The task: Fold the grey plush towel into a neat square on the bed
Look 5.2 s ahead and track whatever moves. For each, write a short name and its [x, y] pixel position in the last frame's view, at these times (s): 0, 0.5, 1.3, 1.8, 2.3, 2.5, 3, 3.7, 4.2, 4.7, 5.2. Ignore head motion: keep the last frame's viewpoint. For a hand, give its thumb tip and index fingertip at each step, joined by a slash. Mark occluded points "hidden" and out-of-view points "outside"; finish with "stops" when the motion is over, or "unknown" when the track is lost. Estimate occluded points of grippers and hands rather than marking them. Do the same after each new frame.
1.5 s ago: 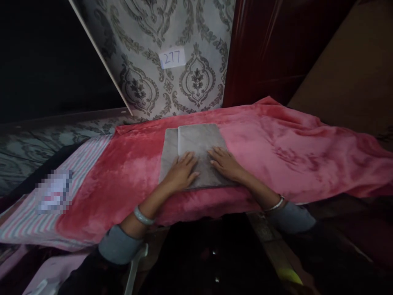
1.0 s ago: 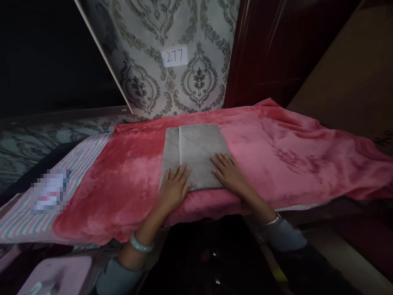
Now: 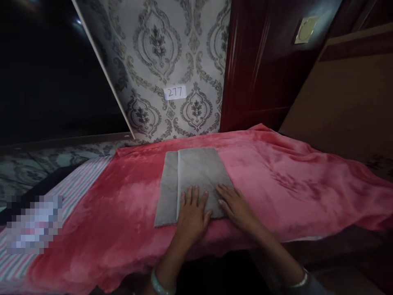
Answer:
left hand: [207, 211]/[207, 193] [207, 213]/[206, 194] [197, 181]/[195, 168] [201, 161]/[196, 153] [187, 158]/[180, 153] [193, 158]/[189, 147] [191, 159]/[184, 153] [197, 164]/[193, 156] [215, 158]/[213, 151] [182, 159]/[177, 154] [207, 157]/[208, 149]
right hand: [219, 200]/[213, 187] [207, 187]/[207, 174] [209, 175]/[206, 166] [201, 159]/[201, 153] [201, 158]/[202, 151] [204, 157]/[202, 149] [203, 160]/[202, 153] [210, 158]/[206, 153] [213, 158]/[207, 150] [212, 157]/[208, 149] [220, 146]/[221, 140]

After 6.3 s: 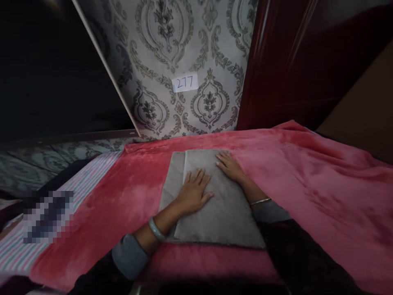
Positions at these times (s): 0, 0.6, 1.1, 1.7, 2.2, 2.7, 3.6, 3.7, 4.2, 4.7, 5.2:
grey plush towel: [208, 193] [208, 193] [208, 193] [208, 193] [208, 193] [208, 193] [202, 180] [202, 175] [216, 149] [207, 175] [209, 187]
left hand: [213, 194]/[211, 176] [209, 217]/[206, 191] [202, 236]/[197, 206] [173, 229]/[177, 212] [165, 220]/[166, 204] [216, 243]/[217, 220] [199, 206]/[207, 206] [195, 195]/[204, 195] [210, 92]/[194, 113] [199, 118]/[201, 110] [182, 191]/[180, 178]
right hand: [216, 163]/[215, 155] [217, 175]/[216, 164] unknown

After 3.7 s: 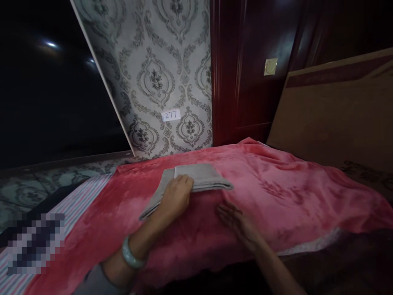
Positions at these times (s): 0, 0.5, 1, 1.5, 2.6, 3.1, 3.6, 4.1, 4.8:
grey plush towel: [189, 179] [197, 157] [194, 179] [196, 191] stops
left hand: [185, 188]/[191, 189] [186, 128]/[181, 135] [184, 139]/[185, 134] [175, 195]/[172, 187] [173, 198]/[173, 195] unknown
right hand: [229, 209]/[226, 202] [214, 199]/[216, 196] [212, 208]/[213, 202] [217, 212]/[222, 208] [210, 217]/[215, 208] [207, 217]/[212, 209] [206, 216]/[213, 210] [208, 213]/[213, 209] [201, 205]/[203, 201]

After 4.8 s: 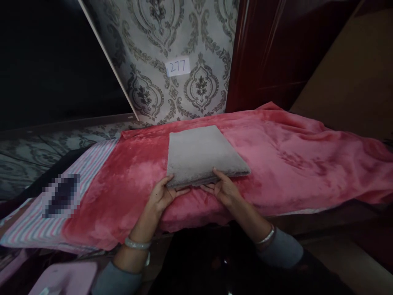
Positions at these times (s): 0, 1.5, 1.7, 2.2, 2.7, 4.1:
left hand: [175, 175]/[178, 172] [168, 187]/[171, 182] [159, 187]/[159, 181] [200, 182]/[197, 167] [196, 185]/[195, 172] [185, 198]/[189, 180]
right hand: [211, 171]/[212, 167] [237, 184]/[238, 181] [246, 183]/[245, 178] [205, 182]/[200, 167] [206, 183]/[199, 171] [186, 163]/[179, 156]

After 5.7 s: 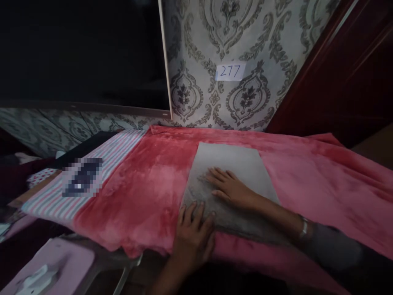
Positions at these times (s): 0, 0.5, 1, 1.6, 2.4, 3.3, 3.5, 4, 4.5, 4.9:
left hand: [212, 232]/[215, 215] [214, 204]/[214, 186] [217, 203]/[213, 182] [241, 231]/[245, 209] [245, 235]/[252, 217] [194, 228]/[202, 218] [193, 228]/[201, 217] [193, 228]/[201, 218] [194, 228]/[203, 217] [193, 224]/[202, 215]
right hand: [210, 191]/[203, 176] [248, 205]/[243, 186] [248, 211]/[243, 191] [268, 226]/[258, 202] [253, 209]/[252, 189] [201, 211]/[186, 208] [194, 200]/[182, 204] [196, 186]/[186, 183] [201, 213]/[190, 199] [242, 195]/[236, 179]

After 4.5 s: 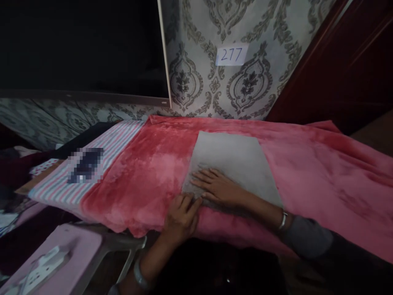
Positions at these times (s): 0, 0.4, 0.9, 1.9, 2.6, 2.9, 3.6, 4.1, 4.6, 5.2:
left hand: [194, 209]/[202, 199] [193, 206]/[201, 198] [230, 219]/[235, 199] [203, 197]/[211, 192] [201, 199]/[208, 196] [232, 210]/[237, 187] [229, 215]/[236, 199] [222, 214]/[229, 207] [222, 214]/[229, 207] [207, 209]/[213, 203]
right hand: [200, 196]/[189, 185] [240, 179]/[234, 165] [250, 208]/[247, 188] [262, 212]/[253, 199] [271, 218]/[263, 209] [248, 205]/[245, 185] [263, 214]/[258, 194] [222, 194]/[215, 179] [250, 186]/[243, 171] [232, 173]/[229, 160]

